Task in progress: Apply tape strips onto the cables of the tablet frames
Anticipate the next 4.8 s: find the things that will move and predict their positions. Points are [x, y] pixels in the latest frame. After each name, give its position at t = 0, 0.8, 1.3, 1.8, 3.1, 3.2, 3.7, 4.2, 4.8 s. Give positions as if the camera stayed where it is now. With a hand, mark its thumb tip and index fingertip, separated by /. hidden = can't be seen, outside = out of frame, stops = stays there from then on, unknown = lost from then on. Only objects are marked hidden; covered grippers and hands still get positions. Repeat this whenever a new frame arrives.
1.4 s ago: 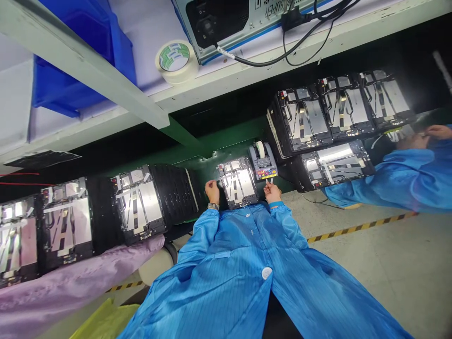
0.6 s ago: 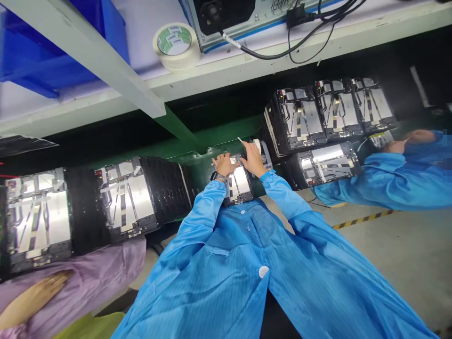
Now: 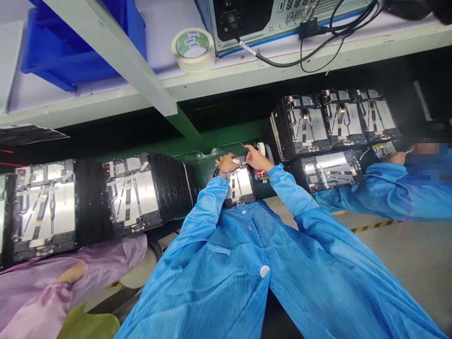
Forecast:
small white tape strip: [243, 144] [236, 149] [236, 150] [235, 147] [250, 143] [244, 151] [217, 160] [213, 160] [216, 163]
left hand: [241, 166]/[235, 158] [241, 165]/[235, 158] [241, 165]/[235, 158] [242, 165]/[234, 158] [231, 163]/[227, 155] [220, 165]/[217, 159] [221, 174]/[218, 170] stops
right hand: [249, 161]/[243, 146] [244, 165]/[238, 151] [243, 165]/[238, 151] [243, 166]/[236, 148] [248, 158]/[249, 146] [246, 163]/[245, 152] [226, 168]/[217, 160] stops

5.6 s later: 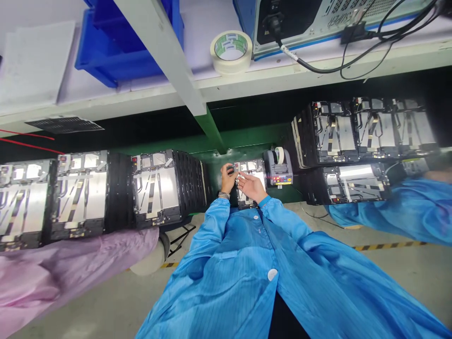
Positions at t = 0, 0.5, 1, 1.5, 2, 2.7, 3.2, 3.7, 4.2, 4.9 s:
silver and black tablet frame: [251, 184] [251, 184] [251, 184] [251, 184] [251, 184] [251, 183] [252, 183] [158, 187] [148, 189] [148, 189]
left hand: [237, 173]/[232, 165] [237, 173]/[236, 166] [238, 172]/[238, 168] [237, 172]/[239, 169] [238, 172]/[239, 169] [240, 170]/[238, 166] [251, 190]/[238, 177] [142, 197]/[126, 185] [131, 200]/[118, 190] [239, 179]/[238, 174]
right hand: [244, 176]/[241, 172] [245, 174]/[241, 172] [246, 172]/[242, 172] [247, 173]/[242, 173] [247, 177]/[239, 171] [260, 186]/[266, 173] [260, 193]/[268, 179] [179, 219]/[184, 173] [210, 202]/[204, 192] [281, 185]/[282, 188]

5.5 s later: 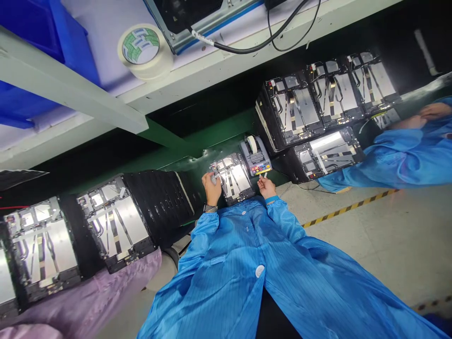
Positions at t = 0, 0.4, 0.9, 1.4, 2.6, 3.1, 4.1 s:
small white tape strip: [263, 176] [266, 174] [227, 142] [223, 143] [225, 149] [223, 146] [228, 135]
left hand: [217, 178]/[214, 173] [239, 162]/[228, 153] [236, 162]/[227, 156] stops
right hand: [258, 174]/[265, 176] [263, 177]/[270, 171] [236, 159]/[229, 143] [235, 160]/[227, 143] [236, 162]/[227, 150] [233, 163]/[226, 148] [232, 155]/[231, 138]

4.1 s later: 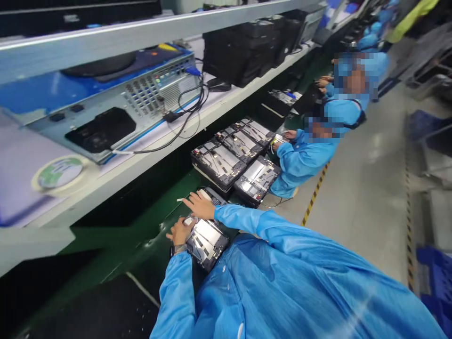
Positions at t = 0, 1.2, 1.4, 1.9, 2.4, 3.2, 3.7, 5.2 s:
small white tape strip: [179, 200] [175, 235] [173, 236] [169, 239] [184, 233] [180, 243] [180, 242] hidden
right hand: [192, 215]/[184, 201] [186, 236]/[175, 234] [184, 235]/[172, 235] [183, 235]/[170, 239] [185, 239]/[181, 233] [183, 240]/[181, 240] [185, 239]/[181, 241] [211, 235]/[204, 232]

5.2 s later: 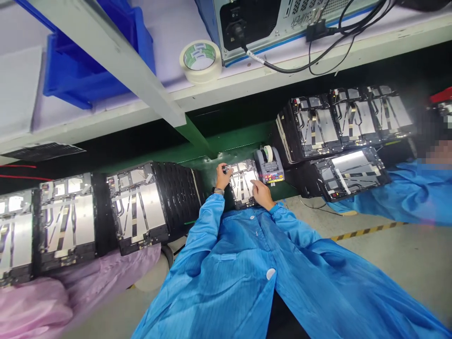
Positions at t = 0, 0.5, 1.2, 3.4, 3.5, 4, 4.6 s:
silver and black tablet frame: [244, 184] [244, 183] [238, 183] [124, 208] stops
small white tape strip: hidden hidden hidden hidden [274, 188] [279, 189] [276, 197]
left hand: [231, 170]/[227, 164] [233, 186]/[230, 183] [228, 195]/[218, 184] [231, 186]/[238, 186] [230, 185]/[237, 185] [229, 187]/[234, 187] [231, 174]/[226, 170]
right hand: [255, 187]/[250, 180] [255, 189]/[258, 178] [250, 195]/[254, 177] [278, 190]/[279, 191] [275, 188]/[276, 189] [275, 188]/[277, 190] [273, 196]/[280, 196]

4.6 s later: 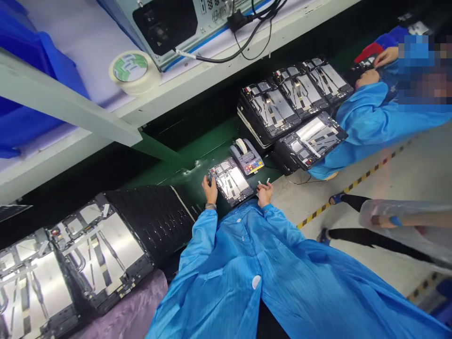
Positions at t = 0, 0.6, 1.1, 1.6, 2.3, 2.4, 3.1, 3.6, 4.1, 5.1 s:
small white tape strip: [263, 184] [252, 190] [222, 155] [215, 157] [219, 163] [219, 163] [217, 161] [217, 156] [230, 159] [203, 177]
left hand: [213, 177]/[208, 176] [211, 178]/[207, 178] [225, 177]/[219, 170] [225, 176]/[220, 171] [226, 178]/[220, 172] [226, 178]/[220, 172] [226, 178]/[219, 172] [227, 177]/[220, 172] [227, 178]/[219, 172] [209, 192]/[205, 187]
right hand: [259, 184]/[266, 182] [248, 198]/[254, 191] [228, 171]/[224, 158] [228, 173]/[217, 158] [231, 175]/[219, 164] [231, 175]/[219, 164] [227, 177]/[219, 162] [227, 176]/[220, 157] [228, 175]/[229, 163] [214, 187]/[205, 178]

